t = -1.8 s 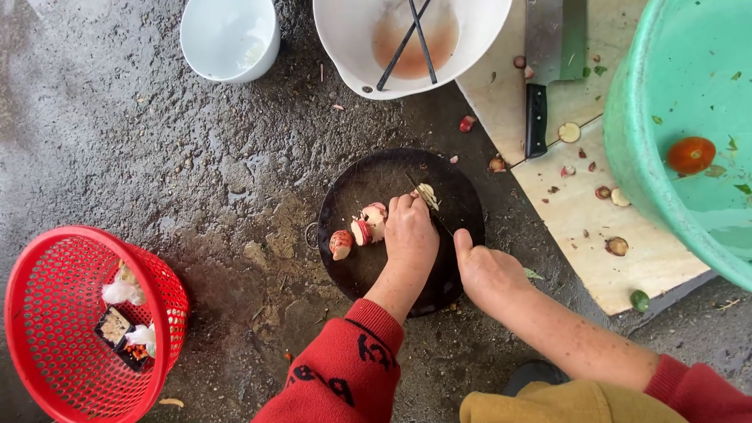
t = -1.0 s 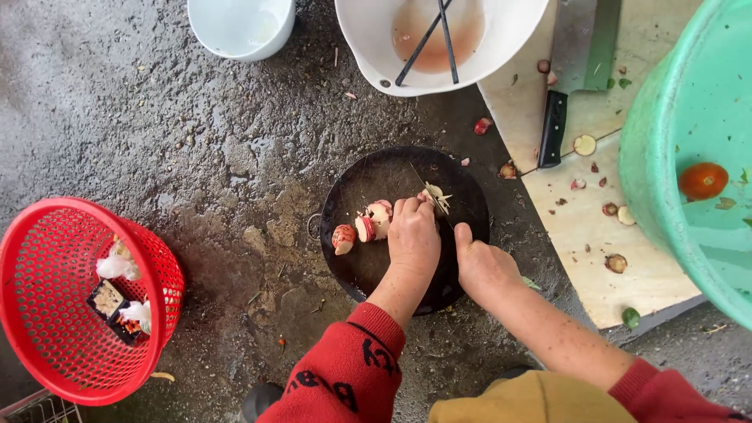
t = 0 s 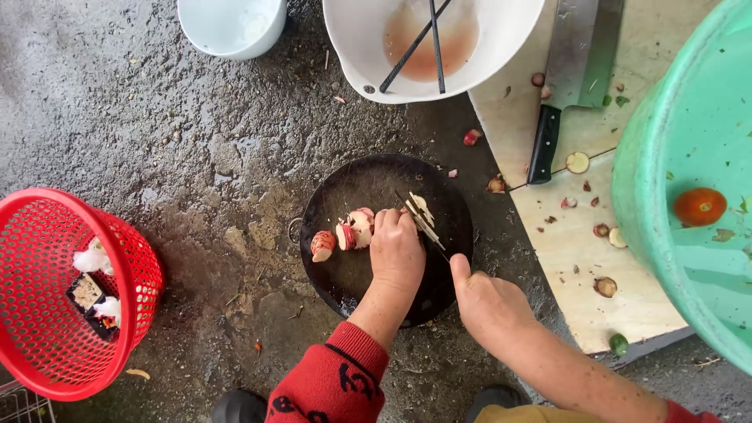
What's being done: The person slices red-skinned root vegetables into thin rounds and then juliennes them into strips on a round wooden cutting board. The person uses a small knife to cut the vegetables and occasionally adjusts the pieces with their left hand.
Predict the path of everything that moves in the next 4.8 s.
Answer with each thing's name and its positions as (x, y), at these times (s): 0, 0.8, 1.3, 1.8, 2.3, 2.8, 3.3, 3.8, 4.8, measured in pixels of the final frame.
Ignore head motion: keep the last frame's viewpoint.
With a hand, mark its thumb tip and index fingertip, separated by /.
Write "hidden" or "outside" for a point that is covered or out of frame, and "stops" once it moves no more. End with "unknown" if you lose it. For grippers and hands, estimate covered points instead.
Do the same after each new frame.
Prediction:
small knife with dark blade: (428, 230) (427, 226) (432, 235) (436, 236) (435, 235) (437, 239) (424, 226) (446, 241) (415, 218)
thin round slices of red-skinned root: (415, 211) (419, 218) (420, 221) (416, 249) (416, 249) (425, 246) (417, 233) (426, 252) (419, 230)
left hand: (406, 215)/(408, 223) (410, 221)/(413, 228) (409, 224)/(411, 227) (408, 165)/(403, 150) (393, 205)/(385, 194) (421, 271)/(418, 236) (412, 244)/(408, 236) (443, 175)/(432, 146) (411, 227)/(405, 229)
right hand: (474, 290)/(463, 273) (459, 290)/(451, 255) (468, 295)/(460, 258) (466, 286)/(455, 245) (466, 290)/(455, 250) (455, 250)/(455, 275) (466, 286)/(456, 250) (464, 287)/(458, 247) (452, 269)/(426, 207)

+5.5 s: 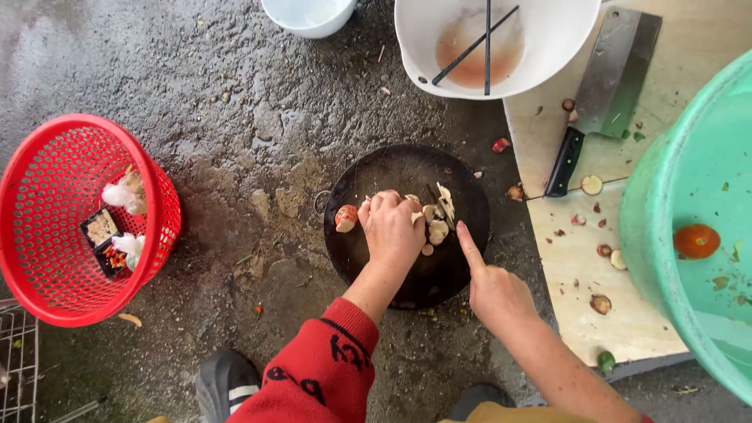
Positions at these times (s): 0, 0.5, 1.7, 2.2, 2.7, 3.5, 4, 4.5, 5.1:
small knife with dark blade: (447, 214) (449, 220) (450, 211) (441, 201) (445, 211) (438, 203) (467, 233) (433, 204) (437, 234)
thin round slices of red-skinned root: (434, 226) (439, 229) (437, 228) (437, 223) (435, 227) (434, 223) (415, 217) (393, 211) (428, 225)
left hand: (421, 220)/(417, 212) (428, 226)/(427, 209) (443, 148)/(441, 115) (423, 213)/(421, 208) (434, 126)/(435, 100) (435, 241)/(425, 223) (418, 221)/(402, 204) (392, 220)/(382, 200) (427, 242)/(424, 247)
right hand: (479, 279)/(461, 226) (479, 273)/(468, 226) (477, 261)/(455, 211) (470, 254)/(454, 205) (470, 255)/(451, 208) (465, 255)/(452, 203) (409, 242)/(411, 235) (438, 250)/(439, 197) (485, 306)/(451, 250)

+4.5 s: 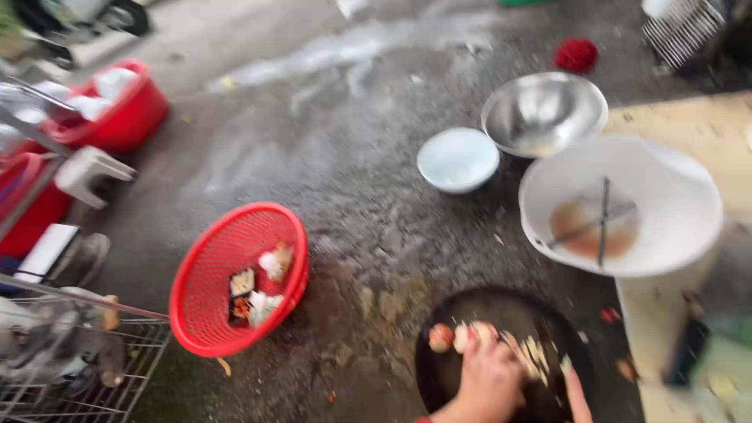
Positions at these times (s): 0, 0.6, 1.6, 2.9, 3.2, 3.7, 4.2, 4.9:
small knife with dark blade: (555, 367) (554, 400) (567, 392) (562, 383) (561, 385) (558, 366) (563, 381) (558, 378)
thin round slices of red-skinned root: (517, 356) (547, 384) (556, 384) (549, 382) (550, 385) (550, 392) (549, 387) (546, 386)
left hand: (512, 366)/(505, 344) (543, 405)/(538, 408) (550, 403)/(547, 399) (548, 422)/(549, 393) (548, 422)/(551, 398) (534, 365)/(532, 357) (546, 395)/(542, 392) (547, 405)/(546, 391)
right hand: (553, 418)/(562, 362) outside/(569, 422) outside/(583, 408) outside/(583, 396) outside/(583, 400) outside/(576, 374) outside/(582, 386) outside/(573, 386)

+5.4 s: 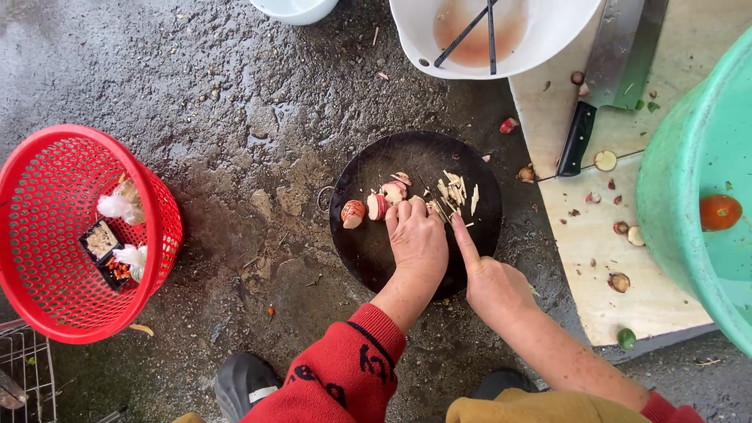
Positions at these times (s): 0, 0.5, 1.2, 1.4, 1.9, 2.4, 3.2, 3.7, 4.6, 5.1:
small knife with dark blade: (444, 211) (438, 197) (438, 199) (440, 207) (439, 209) (444, 216) (451, 212) (446, 218) (453, 219) (442, 211)
thin round slices of red-skinned root: (430, 208) (426, 208) (425, 207) (422, 206) (421, 208) (419, 227) (417, 228) (417, 227) (423, 218) (425, 204)
left hand: (437, 214)/(432, 216) (431, 215)/(430, 218) (433, 219)/(429, 220) (433, 219)/(428, 223) (439, 221)/(432, 225) (413, 234)/(410, 220) (427, 249)/(413, 238) (406, 231)/(400, 212) (413, 199)/(411, 192) (422, 205)/(423, 204)
right hand: (483, 274)/(460, 215) (471, 256)/(452, 197) (467, 252)/(451, 196) (475, 262)/(455, 206) (471, 272)/(448, 214) (475, 277)/(456, 213) (471, 265)/(464, 205) (473, 270)/(462, 215) (478, 274)/(468, 218) (478, 268)/(457, 212)

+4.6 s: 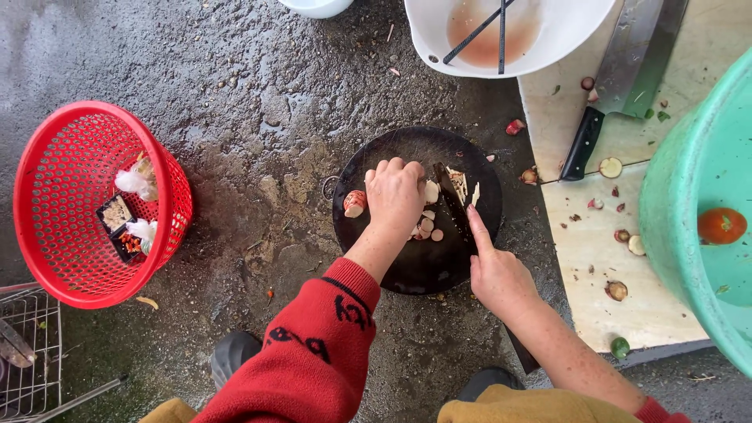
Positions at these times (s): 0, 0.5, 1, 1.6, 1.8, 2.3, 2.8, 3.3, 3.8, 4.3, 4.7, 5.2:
small knife with dark blade: (456, 207) (446, 198) (439, 181) (439, 175) (444, 193) (444, 193) (442, 179) (440, 191) (433, 186) (429, 175) (437, 190) (434, 186)
thin round slices of red-skinned root: (428, 206) (431, 193) (432, 184) (432, 180) (434, 181) (432, 184) (426, 184) (427, 187) (424, 189) (424, 185) (426, 191) (426, 192)
left hand: (419, 188)/(418, 180) (428, 194)/(429, 195) (429, 194)/(429, 196) (430, 191)/(433, 195) (433, 188)/(433, 191) (431, 183)/(432, 189) (422, 197)/(415, 174) (421, 182)/(420, 193) stops
right hand: (476, 262)/(471, 206) (477, 256)/(460, 201) (468, 245)/(449, 182) (468, 243)/(449, 177) (481, 260)/(460, 195) (478, 257)/(456, 193) (468, 238)/(456, 176) (471, 256)/(451, 192) (465, 246)/(447, 184) (454, 237)/(439, 177) (471, 253)/(449, 190) (467, 248)/(445, 187)

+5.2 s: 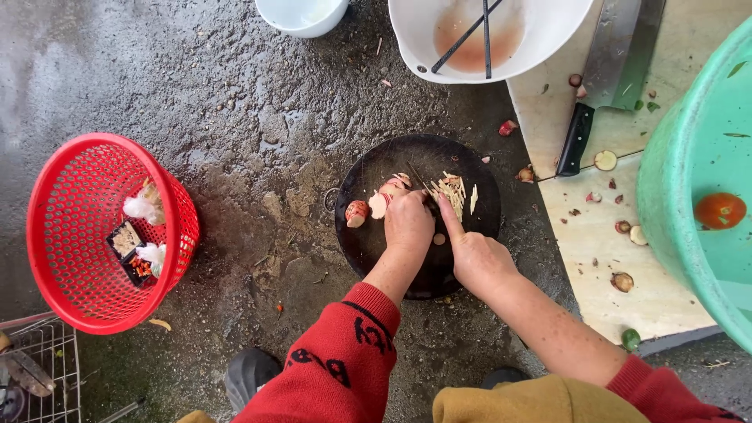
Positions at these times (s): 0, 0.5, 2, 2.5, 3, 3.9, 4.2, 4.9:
thin round slices of red-skinned root: (424, 201) (431, 225) (431, 206) (430, 205) (429, 200) (428, 230) (428, 230) (426, 206)
left hand: (421, 203)/(424, 201) (438, 139)/(435, 114) (429, 200)/(424, 191) (426, 202)/(424, 197) (432, 204)/(425, 203) (436, 139)/(429, 114) (417, 190)/(414, 192) (424, 205)/(420, 197)

